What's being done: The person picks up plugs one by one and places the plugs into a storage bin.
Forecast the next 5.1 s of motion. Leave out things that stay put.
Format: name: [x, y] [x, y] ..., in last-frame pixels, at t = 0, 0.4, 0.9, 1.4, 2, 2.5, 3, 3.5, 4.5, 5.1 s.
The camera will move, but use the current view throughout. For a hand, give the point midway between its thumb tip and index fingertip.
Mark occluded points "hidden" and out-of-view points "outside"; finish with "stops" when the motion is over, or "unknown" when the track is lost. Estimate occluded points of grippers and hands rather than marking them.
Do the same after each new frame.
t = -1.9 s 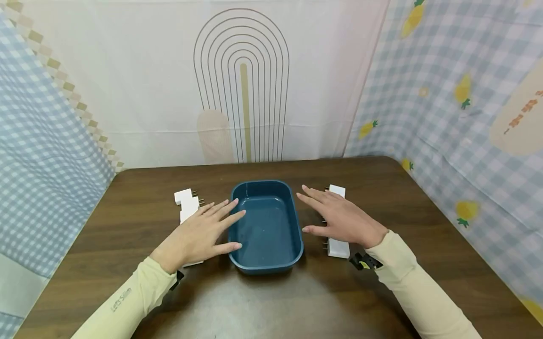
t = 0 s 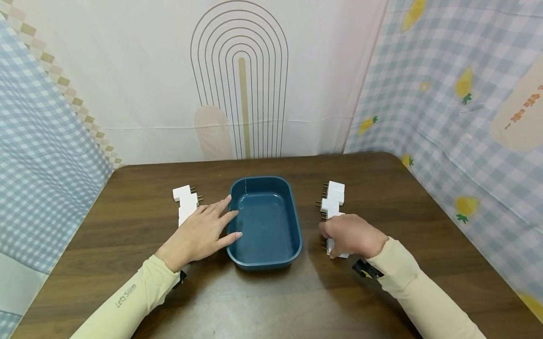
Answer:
white plug adapter: [338, 249] [336, 250] [330, 249] [324, 239] [321, 230] [319, 227] [316, 225] [312, 226] [296, 229] [289, 231]
right hand: [333, 249] [333, 250] [330, 248] [323, 239] [318, 229] [314, 228] [311, 226] [305, 226] [291, 229] [282, 231]

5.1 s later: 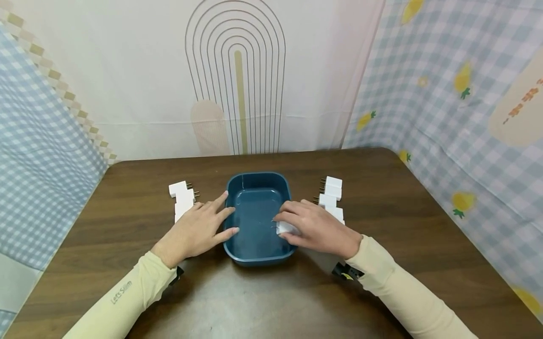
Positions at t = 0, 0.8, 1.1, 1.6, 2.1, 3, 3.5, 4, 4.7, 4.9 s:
white plug adapter: [286, 228] [284, 231] [284, 231] [282, 236] [281, 239] [278, 243] stops
right hand: [280, 227] [276, 232] [276, 232] [276, 238] [275, 244] stops

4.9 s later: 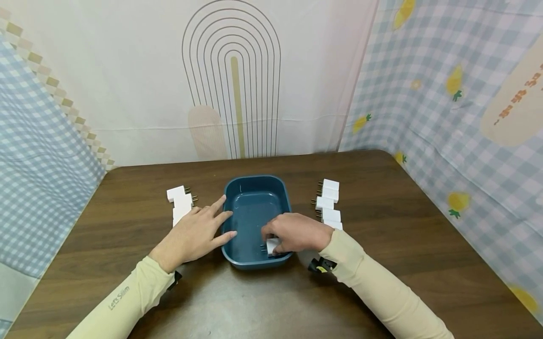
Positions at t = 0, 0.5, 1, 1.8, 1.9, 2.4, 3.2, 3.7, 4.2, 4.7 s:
right hand: [270, 248] [273, 236] [287, 218] [308, 213] [309, 213] [319, 220] [329, 225] [331, 223] [329, 224] [323, 228]

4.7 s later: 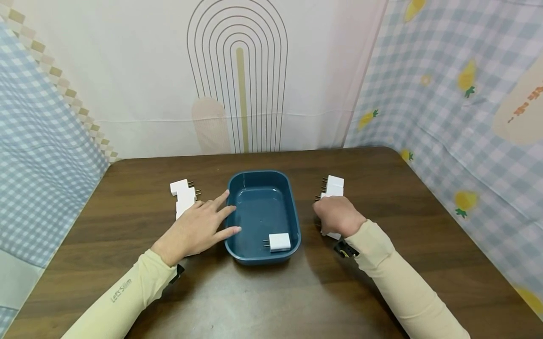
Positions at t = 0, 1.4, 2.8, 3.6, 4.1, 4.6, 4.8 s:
white plug adapter: [333, 234] [328, 234] [313, 212] [308, 206] [304, 205] [292, 211] [289, 213]
right hand: [328, 226] [321, 226] [310, 211] [304, 205] [299, 205] [285, 211] [281, 212]

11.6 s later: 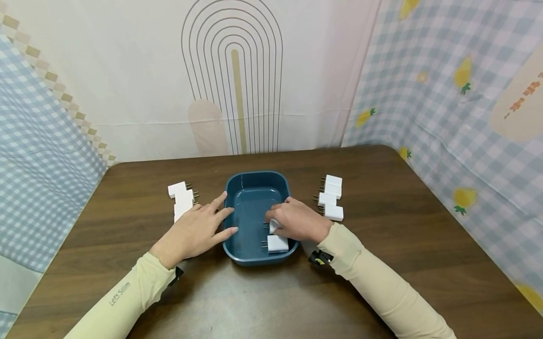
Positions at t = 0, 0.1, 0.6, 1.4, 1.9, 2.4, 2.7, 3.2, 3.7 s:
right hand: [271, 228] [271, 228] [271, 230] [271, 230] [270, 231] [270, 228] [271, 223] [282, 210] [301, 201]

